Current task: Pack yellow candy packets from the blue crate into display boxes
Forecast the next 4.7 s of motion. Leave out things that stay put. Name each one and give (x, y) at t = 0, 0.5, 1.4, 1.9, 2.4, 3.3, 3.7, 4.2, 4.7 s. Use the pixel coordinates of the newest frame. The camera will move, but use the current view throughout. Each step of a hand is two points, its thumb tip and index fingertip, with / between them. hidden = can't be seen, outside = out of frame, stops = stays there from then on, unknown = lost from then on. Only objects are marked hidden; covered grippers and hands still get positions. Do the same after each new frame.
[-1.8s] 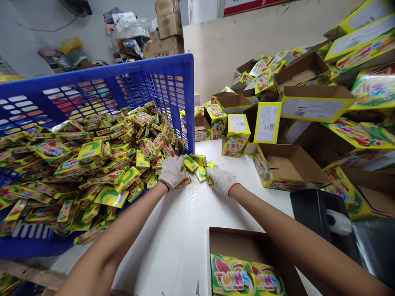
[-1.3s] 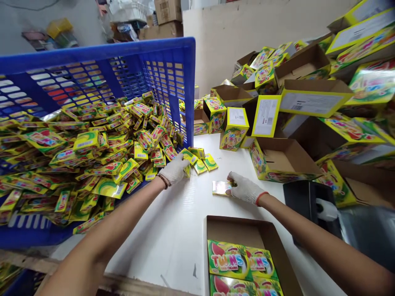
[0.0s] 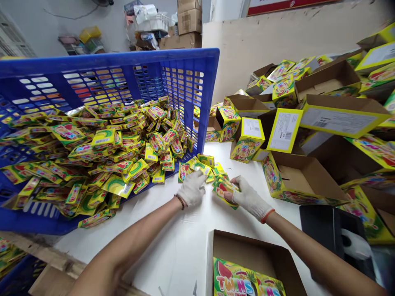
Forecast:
stack of yellow candy packets: (226, 192) (217, 205) (210, 188) (215, 194) (216, 193) (266, 209) (256, 268) (231, 253) (237, 251)
left hand: (204, 189)/(210, 180) (203, 187)/(203, 187) unknown
right hand: (220, 192)/(225, 183) (224, 213)/(216, 201) (211, 189)/(211, 182) unknown

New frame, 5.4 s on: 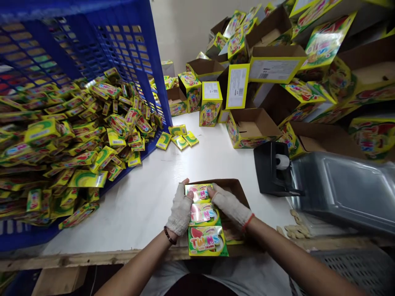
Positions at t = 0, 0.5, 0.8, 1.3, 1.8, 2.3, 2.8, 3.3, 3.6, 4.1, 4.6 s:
yellow candy packet: (180, 142) (180, 142) (184, 142) (212, 175) (221, 193) (217, 194) hidden hidden hidden hidden hidden
yellow candy packet: (164, 141) (164, 141) (164, 141) (164, 141) (164, 141) (164, 141) (164, 141) (169, 142) (180, 160) (174, 159) (168, 160)
yellow candy packet: (191, 139) (191, 139) (191, 139) (191, 139) (191, 139) (191, 139) (191, 139) (191, 139) (191, 139) (191, 139) (185, 150)
left hand: (193, 189)/(189, 180) (183, 158)/(182, 155) (191, 149)/(183, 141) (218, 162)/(218, 161) (213, 222)/(204, 197) (212, 222)/(203, 196) (212, 226)/(205, 200) (173, 147)/(170, 141) (176, 166)/(177, 158) (168, 161)/(168, 156) (159, 159)/(159, 156)

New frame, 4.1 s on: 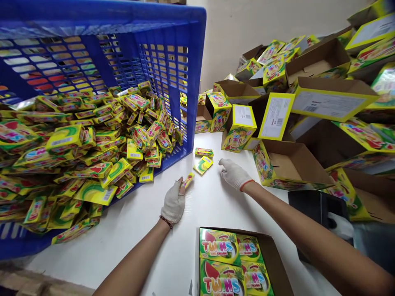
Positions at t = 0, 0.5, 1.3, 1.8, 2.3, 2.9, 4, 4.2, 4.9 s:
yellow candy packet: (188, 182) (181, 181) (182, 177) (237, 273) (225, 265) (262, 258) (251, 224) (265, 238) (247, 246)
yellow candy packet: (203, 165) (203, 174) (209, 199) (209, 199) (209, 199) (209, 199) (247, 228) (262, 242) (246, 249)
yellow candy packet: (204, 152) (204, 152) (214, 184) outside outside outside stops
left hand: (183, 186)/(183, 178) (173, 181)/(173, 176) (184, 178)/(181, 175) outside/(223, 257) (233, 290)/(221, 255) (241, 265)/(229, 230) (246, 241)/(249, 207) (262, 259)/(262, 232) (237, 279)/(225, 237)
right hand: (223, 169)/(217, 164) (205, 173)/(204, 172) (217, 184)/(215, 179) outside outside (280, 277)/(256, 254) (269, 237)/(266, 228) (292, 255)/(280, 235) (263, 249)/(252, 239)

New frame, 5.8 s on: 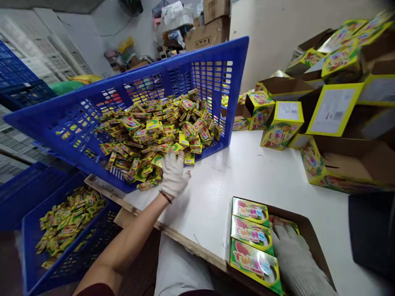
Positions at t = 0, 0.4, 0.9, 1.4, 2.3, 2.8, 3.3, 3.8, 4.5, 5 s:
yellow candy packet: hidden (190, 152) (316, 268) (296, 281) hidden hidden hidden hidden hidden hidden
yellow candy packet: hidden hidden (163, 161) (200, 179) (266, 222) (301, 251) (295, 252) (291, 252) (291, 252) hidden
yellow candy packet: hidden hidden hidden hidden hidden hidden (174, 160) (241, 190) (282, 223) (285, 223)
left hand: (191, 173)/(185, 155) (188, 159)/(189, 157) (179, 176)/(181, 168) (201, 179)/(193, 179) (272, 223)/(261, 211) (274, 234)/(276, 224) (177, 166)/(177, 161) (223, 192)/(230, 185) (257, 218)/(258, 204) (199, 160)/(200, 151)
right hand: (280, 244)/(266, 226) (289, 230)/(274, 218) (308, 256)/(301, 254) (289, 269)/(279, 262) (303, 281)/(292, 267) (325, 252)/(313, 249) unknown

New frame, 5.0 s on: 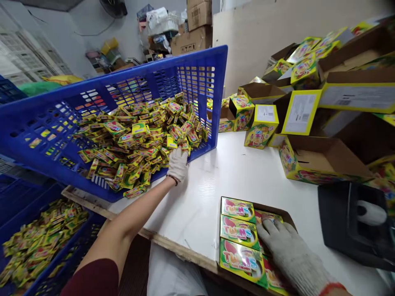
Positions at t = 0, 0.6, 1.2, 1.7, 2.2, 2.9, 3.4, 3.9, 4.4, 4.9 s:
yellow candy packet: hidden (209, 198) (206, 208) (300, 243) (284, 271) (284, 276) stops
yellow candy packet: hidden (192, 161) (192, 161) hidden hidden (276, 233) (272, 242) (276, 243) (276, 243) hidden
yellow candy packet: hidden hidden (209, 164) (209, 164) (209, 164) (209, 164) (213, 164) (262, 198) (263, 215) hidden
left hand: (188, 162)/(188, 153) (192, 182)/(193, 182) (210, 224)/(209, 198) (215, 191)/(209, 174) unknown
right hand: (278, 234)/(257, 224) (280, 237)/(255, 221) (280, 234)/(256, 217) (303, 238)/(300, 211) (304, 263)/(302, 260) (294, 249)/(286, 227) (277, 228)/(277, 236) (288, 220)/(285, 204) (274, 211)/(270, 211) (315, 225)/(299, 211)

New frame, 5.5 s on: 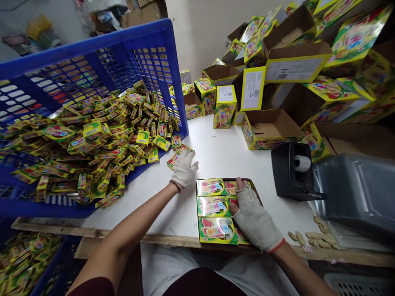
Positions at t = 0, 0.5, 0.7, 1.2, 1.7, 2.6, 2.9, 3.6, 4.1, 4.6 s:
yellow candy packet: (175, 160) (238, 189) (252, 217) (240, 208) (240, 208) hidden hidden hidden hidden hidden
yellow candy packet: (187, 151) (187, 151) (187, 151) (188, 152) (219, 161) (241, 226) (252, 232) (252, 232) (252, 232) hidden
yellow candy packet: (176, 141) (176, 141) (176, 141) (176, 141) (176, 141) (176, 141) (191, 141) (236, 188) stops
left hand: (196, 165)/(196, 156) (222, 193)/(227, 171) (234, 200)/(234, 175) (185, 155)/(190, 151) (219, 170)/(216, 154) (186, 151)/(179, 145) (194, 150)/(189, 142) (211, 182)/(212, 177) (227, 201)/(223, 182) (240, 232)/(232, 199)
right hand: (232, 202)/(239, 180) (254, 184)/(251, 169) (252, 199)/(253, 206) (244, 216)/(245, 223) (248, 216)/(247, 219) (235, 208)/(228, 192) (242, 208)/(238, 188) (237, 178)/(231, 181) (234, 184)/(229, 176) (238, 214)/(232, 196)

